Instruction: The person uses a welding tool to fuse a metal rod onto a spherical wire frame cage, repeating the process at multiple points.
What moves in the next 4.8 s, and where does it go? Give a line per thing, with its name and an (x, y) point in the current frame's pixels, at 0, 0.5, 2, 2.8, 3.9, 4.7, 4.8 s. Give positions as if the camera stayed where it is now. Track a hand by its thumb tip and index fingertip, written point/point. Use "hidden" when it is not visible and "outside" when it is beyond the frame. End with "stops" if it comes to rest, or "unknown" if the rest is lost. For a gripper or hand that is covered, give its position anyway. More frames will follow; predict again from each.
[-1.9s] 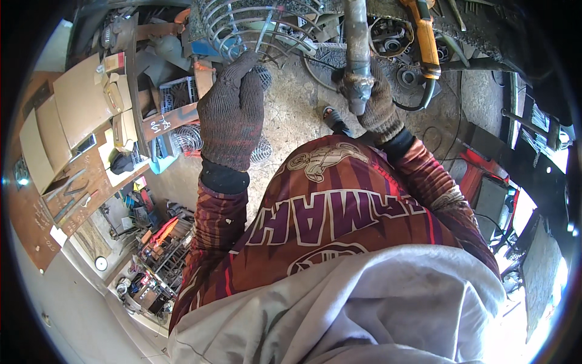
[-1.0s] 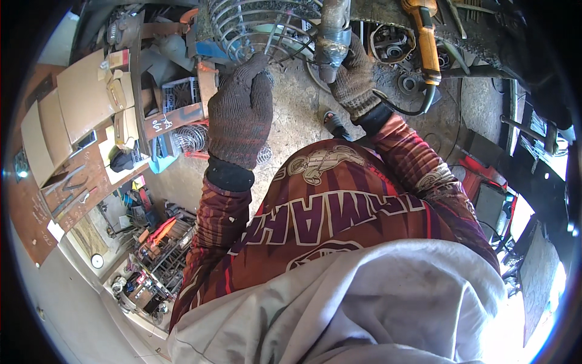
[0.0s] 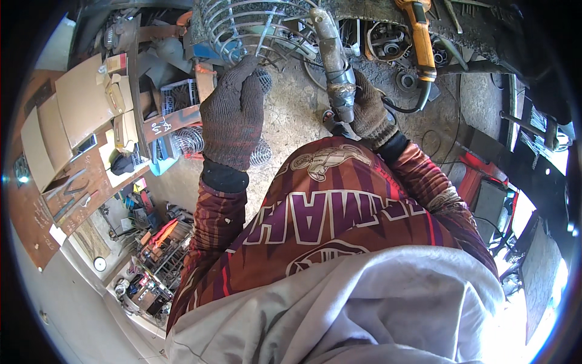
right hand: (332, 100)/(339, 71) (328, 97)/(333, 68) (326, 103)/(332, 69) (349, 75)/(327, 69) (326, 99)/(330, 65) (361, 65)/(335, 60) (356, 68)/(333, 61)

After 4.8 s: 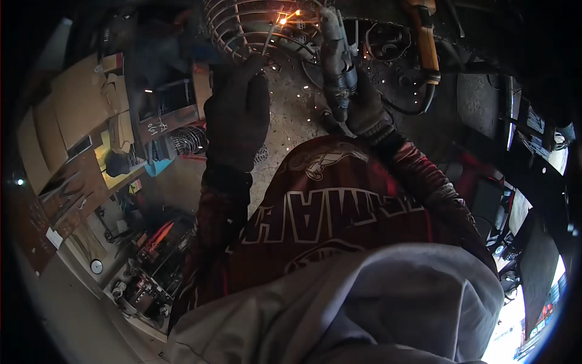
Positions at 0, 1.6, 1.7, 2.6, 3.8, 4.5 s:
welding electrode holder: (337, 66) (351, 58) (351, 59) (324, 66) (354, 54) (182, 100)
left hand: (264, 78)/(262, 58) (260, 77)/(259, 58) (260, 77)/(260, 57) (261, 75)/(258, 57) (256, 73)/(256, 55) (280, 131)/(280, 114)
right hand: (357, 68)/(334, 60) (343, 83)/(348, 58) (343, 84)/(348, 57) (323, 96)/(332, 64) (347, 83)/(348, 59) (233, 148)/(230, 73)

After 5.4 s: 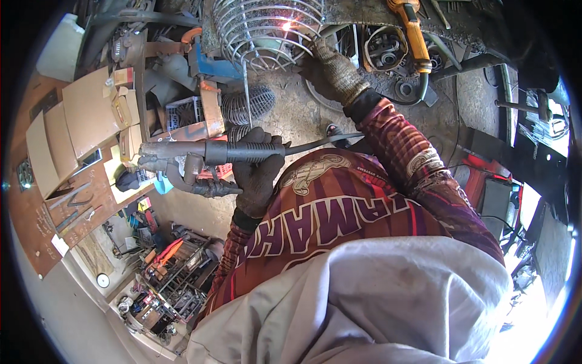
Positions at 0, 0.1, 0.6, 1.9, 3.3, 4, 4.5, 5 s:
welding electrode holder: (207, 157) (208, 154) (204, 155) (203, 155) (384, 51) (333, 51) (334, 50) (338, 55)
thin metal rod: (247, 95) (248, 93) (245, 90) (249, 93) (253, 76) (276, 50) (278, 44) (278, 43)
left hand: (281, 154)/(261, 131) (282, 153)/(263, 131) (280, 154)/(258, 127) (270, 143)/(262, 142) (251, 124)/(246, 103) (257, 98)/(261, 83) (263, 90)/(265, 73) (270, 81)/(270, 66)
right hand: (319, 39)/(299, 37) (319, 40)/(298, 36) (317, 43)/(298, 40) (316, 99)/(315, 89) (342, 77)/(344, 64) (308, 83)/(319, 55) (308, 78)/(315, 53) (310, 77)/(319, 52)

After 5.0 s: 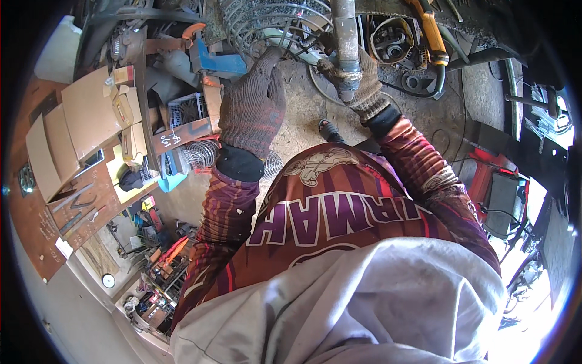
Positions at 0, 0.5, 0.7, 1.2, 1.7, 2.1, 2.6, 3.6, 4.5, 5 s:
welding electrode holder: (346, 45) (348, 48) (345, 49) (355, 47) (344, 49) (363, 51) (361, 69) (334, 72) (336, 45) (338, 45)
right hand: (318, 68)/(327, 43) (318, 69)/(328, 49) (316, 76)/(328, 52) (324, 71)/(334, 49) (321, 76)/(325, 52) (344, 74)/(336, 56) (356, 98)/(352, 86) (342, 100)/(346, 66) (329, 64)/(337, 39) (330, 66)/(339, 37)

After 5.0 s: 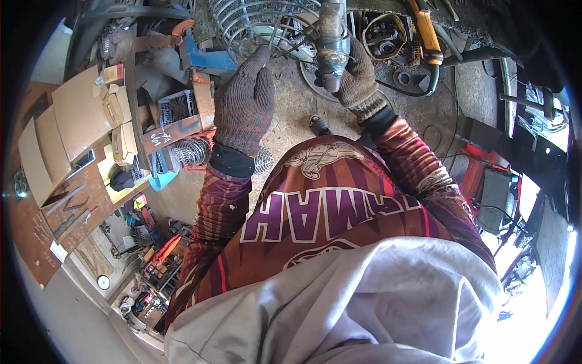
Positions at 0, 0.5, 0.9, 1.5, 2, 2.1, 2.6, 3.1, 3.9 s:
welding electrode holder: (332, 42) (337, 67) (329, 69) (323, 68) (330, 66) (332, 66) (339, 64) (324, 68) hidden
right hand: (323, 63)/(333, 34) (336, 99)/(342, 64) (330, 98)/(335, 65) (325, 96)/(330, 63) (331, 91)/(339, 59) (332, 92)/(341, 58) (336, 93)/(349, 56) (327, 98)/(332, 65) (339, 96)/(343, 70)

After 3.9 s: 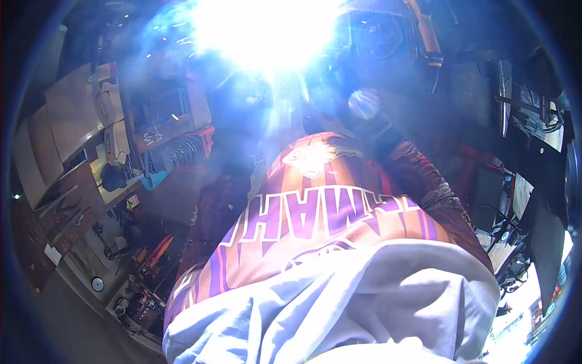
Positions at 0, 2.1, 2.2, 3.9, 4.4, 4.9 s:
welding electrode holder: hidden (322, 66) (321, 66) (340, 65) (355, 64) (349, 40)
right hand: (338, 95)/(342, 69) (324, 93)/(330, 63) (324, 94)/(329, 63) (336, 94)/(346, 58) (346, 91)/(356, 63) (336, 62)/(343, 40)

